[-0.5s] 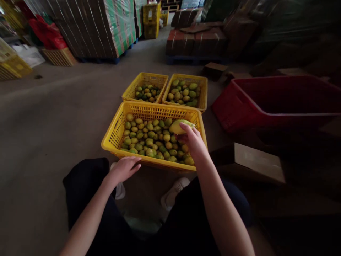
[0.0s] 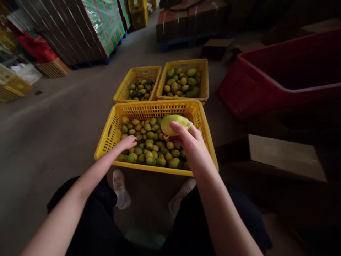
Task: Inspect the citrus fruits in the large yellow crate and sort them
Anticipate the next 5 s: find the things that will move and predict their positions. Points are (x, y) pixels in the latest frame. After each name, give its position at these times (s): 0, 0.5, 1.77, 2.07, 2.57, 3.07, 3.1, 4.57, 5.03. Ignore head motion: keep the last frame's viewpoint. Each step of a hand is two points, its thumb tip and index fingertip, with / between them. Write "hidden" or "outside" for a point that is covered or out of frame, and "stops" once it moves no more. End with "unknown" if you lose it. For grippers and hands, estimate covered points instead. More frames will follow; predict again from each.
yellow-green oval lemon: (175, 124) (179, 117) (132, 139) (135, 136) (131, 139) (128, 141) (127, 142) (132, 134) (130, 136)
round pale green lemon: hidden hidden (119, 135) (123, 134) (110, 133) (112, 140) (113, 141) (109, 138) (109, 138)
right hand: (171, 120)/(168, 121) (177, 113)/(172, 114) (129, 122)/(132, 139) (135, 117)/(130, 136) unknown

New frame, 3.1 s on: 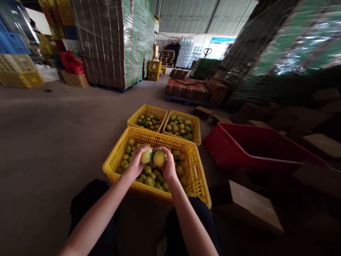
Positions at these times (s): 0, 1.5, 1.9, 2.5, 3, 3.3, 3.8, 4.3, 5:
yellow-green oval lemon: (159, 159) (161, 154) (160, 155) (159, 155) (158, 153) (158, 150) (150, 144) (143, 146) (137, 150)
round pale green lemon: (146, 155) (140, 152) (139, 152) (138, 153) (139, 151) (140, 150) (143, 154) (157, 151) (151, 156)
left hand: (148, 147)/(149, 147) (137, 145)/(141, 140) (137, 145)/(140, 141) (136, 145)/(139, 141) (136, 144)/(139, 140) (136, 142)/(140, 138) (141, 145)/(146, 142) (141, 138)/(144, 140) (136, 141)/(137, 139)
right hand: (163, 146)/(157, 151) (162, 143)/(158, 144) (161, 144)/(156, 146) (161, 144)/(157, 146) (162, 143)/(159, 144) (161, 142)/(159, 142) (137, 158)/(143, 145) (147, 156)/(157, 142) (143, 160)/(147, 151)

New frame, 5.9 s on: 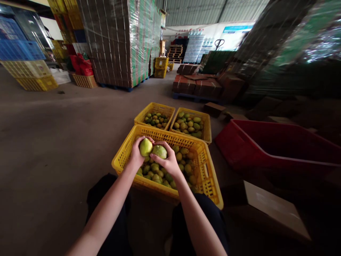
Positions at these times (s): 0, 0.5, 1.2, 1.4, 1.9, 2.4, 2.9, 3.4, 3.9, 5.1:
yellow-green oval lemon: (145, 147) (145, 144) (145, 143) (145, 145) (145, 147) (145, 146) (147, 147) (147, 143) (145, 141) (146, 140)
round pale green lemon: (159, 152) (162, 152) (165, 151) (166, 153) (168, 154) (169, 153) (169, 153) (164, 147) (167, 147) (170, 154)
left hand: (144, 137)/(148, 140) (141, 139)/(146, 134) (142, 135)/(147, 132) (143, 137)/(146, 133) (145, 137)/(146, 137) (146, 138)/(147, 137) (147, 137)/(148, 137) (141, 138)/(146, 134) (143, 137)/(143, 135) (144, 137)/(149, 131)

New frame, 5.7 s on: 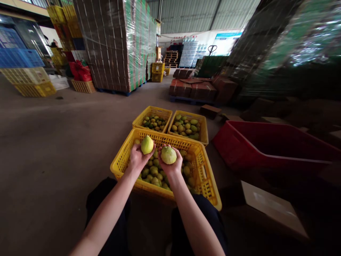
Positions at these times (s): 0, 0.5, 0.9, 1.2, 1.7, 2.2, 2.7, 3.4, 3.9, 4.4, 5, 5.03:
round pale green lemon: (168, 155) (168, 155) (168, 155) (167, 155) (166, 156) (166, 156) (165, 147) (170, 145) (169, 146) (169, 149) (168, 152) (167, 153)
left hand: (142, 143)/(146, 135) (142, 141)/(146, 135) (142, 142)/(146, 138) (142, 144)/(145, 140) (141, 147)/(145, 143) (143, 147)/(146, 142) (142, 141)/(149, 138) (151, 142)/(145, 137) (153, 149)/(147, 139) (140, 140)/(149, 138) (140, 142)/(144, 134) (140, 142)/(143, 134)
right hand: (171, 148)/(170, 146) (170, 147)/(170, 146) (170, 147)/(170, 146) (169, 147)/(169, 146) (168, 148)/(167, 146) (168, 148)/(167, 146) (171, 145)/(167, 142) (164, 148)/(172, 138) (163, 151)/(173, 136) (173, 140)/(169, 141) (172, 144)/(169, 142) (172, 145)/(168, 142)

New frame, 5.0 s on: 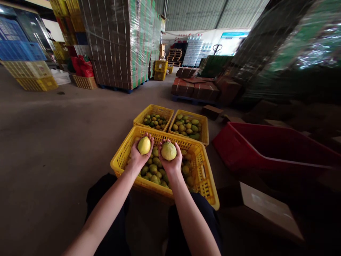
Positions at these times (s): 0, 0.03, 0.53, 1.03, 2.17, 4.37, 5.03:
yellow-green oval lemon: (144, 145) (144, 145) (144, 147) (144, 149) (161, 120) hidden hidden
round pale green lemon: (168, 151) (168, 151) (163, 150) (166, 157) (214, 162) hidden hidden
large bumpy green lemon: hidden hidden hidden hidden hidden (183, 154) (213, 163)
left hand: (142, 140)/(145, 132) (142, 140)/(145, 132) (142, 142)/(145, 135) (143, 141)/(149, 137) (144, 119)/(150, 124) (136, 201)/(134, 194) (134, 205)/(134, 203)
right hand: (173, 143)/(170, 140) (173, 143)/(169, 141) (167, 145)/(165, 144) (170, 143)/(166, 146) (224, 157)/(218, 152) (181, 154)/(186, 154) (221, 158)/(207, 152)

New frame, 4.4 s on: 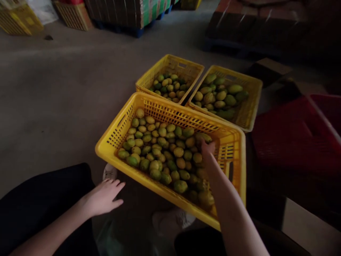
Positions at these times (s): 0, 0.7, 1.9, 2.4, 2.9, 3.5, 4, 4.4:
large bumpy green lemon: (203, 138) (290, 204) (245, 198) (183, 179) (209, 187) (197, 150) (184, 146) (184, 147)
small yellow lemon: hidden hidden hidden (156, 166) (167, 179) (169, 137) (149, 134) (141, 135)
left hand: (124, 200)/(127, 185) (119, 209)/(124, 198) unknown
right hand: (199, 137)/(207, 139) (327, 203)/(284, 176) (267, 185)/(242, 179) (199, 163)/(186, 165) (251, 182)/(218, 166) (231, 139)/(215, 137) (200, 138)/(191, 139) (205, 137)/(195, 138)

